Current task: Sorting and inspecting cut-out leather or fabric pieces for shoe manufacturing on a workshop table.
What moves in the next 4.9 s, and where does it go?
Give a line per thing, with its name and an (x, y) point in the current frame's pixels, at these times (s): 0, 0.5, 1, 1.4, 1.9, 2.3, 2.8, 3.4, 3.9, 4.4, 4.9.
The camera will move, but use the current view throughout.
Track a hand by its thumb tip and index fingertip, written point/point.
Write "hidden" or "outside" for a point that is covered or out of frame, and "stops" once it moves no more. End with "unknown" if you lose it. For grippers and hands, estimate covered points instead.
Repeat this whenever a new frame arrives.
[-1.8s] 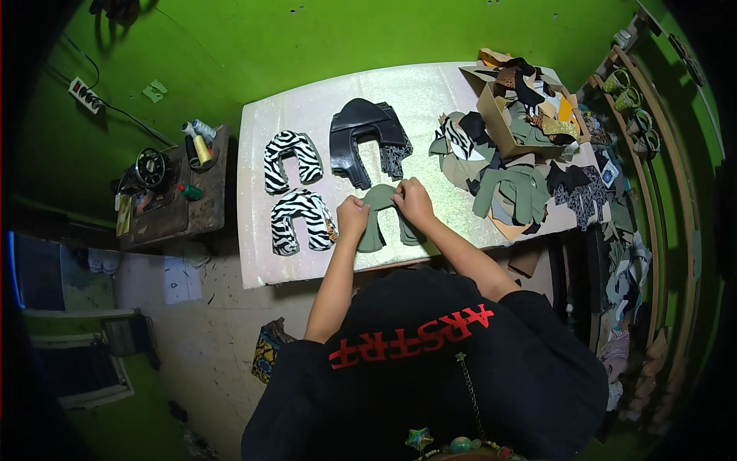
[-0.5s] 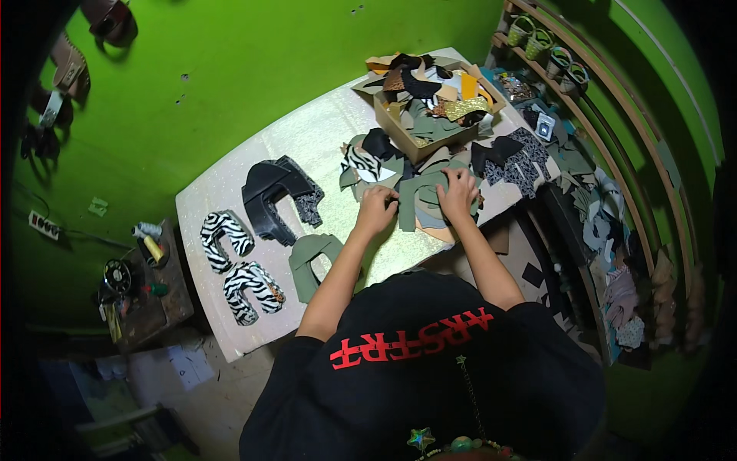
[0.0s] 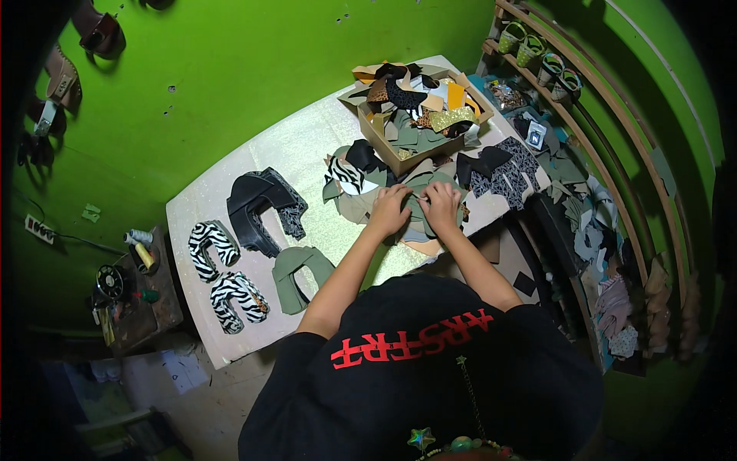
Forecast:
olive green U-shaped shoe upper: (424, 184) (410, 195) (353, 211) (295, 258) stops
olive green toe cap piece: hidden hidden hidden hidden hidden hidden (356, 179) (358, 161) (342, 176) (338, 258) (391, 207)
tan toe cap piece: hidden hidden hidden hidden hidden hidden hidden hidden hidden (310, 223) (344, 208)
left hand: (409, 212)/(410, 193) (398, 213)/(395, 204) (343, 226)/(344, 225) (289, 275)/(288, 273) (290, 279)/(279, 279) (309, 254)/(301, 249) (326, 239)/(319, 235) (329, 233)/(327, 229) (319, 237)/(319, 234) (310, 223)/(318, 215) (347, 210)/(341, 205)
right hand: (421, 202)/(426, 195) (414, 208)/(423, 203) (367, 199)/(374, 191) (318, 253)/(315, 239) (318, 257)/(320, 240) (361, 215)/(365, 197) (374, 173)/(377, 170) (370, 147)/(366, 146) (359, 169)/(351, 168) (350, 250)/(349, 252) (396, 207)/(394, 210)

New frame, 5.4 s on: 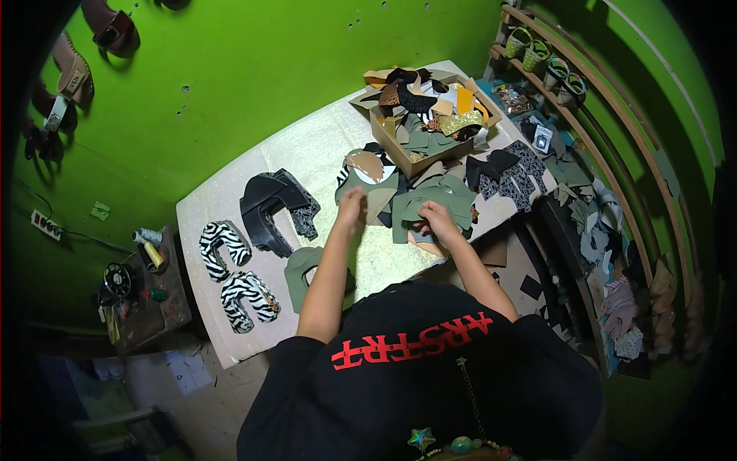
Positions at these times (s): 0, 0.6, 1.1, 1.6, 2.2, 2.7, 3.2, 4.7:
olive green toe cap piece: (412, 207) (342, 242) (307, 260) (306, 257) (308, 255) (311, 255) (302, 258) (302, 258)
olive green U-shaped shoe upper: (424, 193) (424, 193) (424, 193) (424, 193) (424, 193) (424, 193) (424, 193) (335, 227)
left hand: (361, 190)/(363, 189) (343, 238)/(344, 236) (304, 271)/(302, 268) (301, 266)/(296, 267) (312, 273)/(291, 257) (310, 272)/(291, 257) (354, 237)/(341, 217) (334, 238)/(334, 235)
right hand: (418, 210)/(418, 213) (353, 242)/(356, 241) (323, 259)/(325, 253) (323, 254)/(329, 251) (324, 251)/(332, 235) (330, 262)/(342, 244) (390, 212)/(396, 201) (351, 210)/(354, 212)

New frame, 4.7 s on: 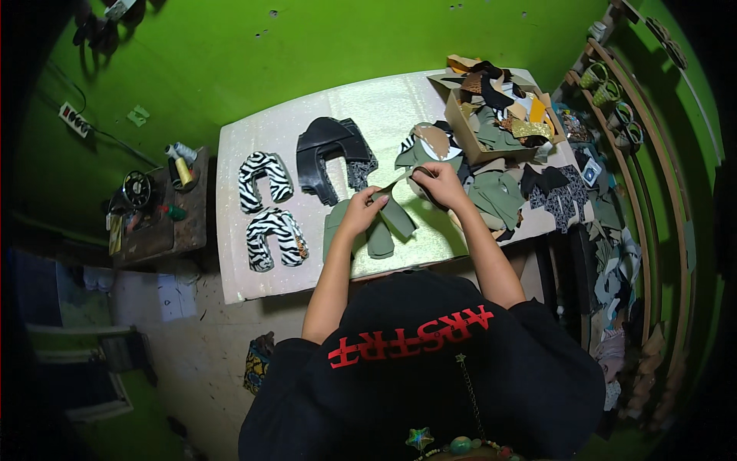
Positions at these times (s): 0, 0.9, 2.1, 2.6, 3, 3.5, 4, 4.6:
olive green U-shaped shoe upper: (394, 188) (352, 212) (350, 218) stops
olive green toe cap piece: hidden hidden (419, 177) (402, 176) (384, 188) (366, 193) (347, 214) (348, 211)
olive green crescent piece: hidden hidden hidden (417, 172) (421, 187) (417, 192) (397, 180) (397, 180)
gray-beige crescent piece: hidden hidden hidden hidden hidden (387, 201) (371, 213) (387, 200)
left hand: (387, 199)/(387, 197) (333, 226)/(324, 220) (432, 206)/(425, 188) (399, 176)/(396, 175) (373, 182)/(377, 180) (352, 188)/(349, 182) (329, 213)/(328, 208) (332, 218)/(331, 215)
right hand: (414, 177)/(415, 180) (377, 218)/(384, 208) (441, 186)/(446, 177) (404, 199)/(404, 194) (431, 166)/(434, 164) (423, 181)/(436, 172) (369, 201)/(371, 194) (363, 210)/(367, 203)

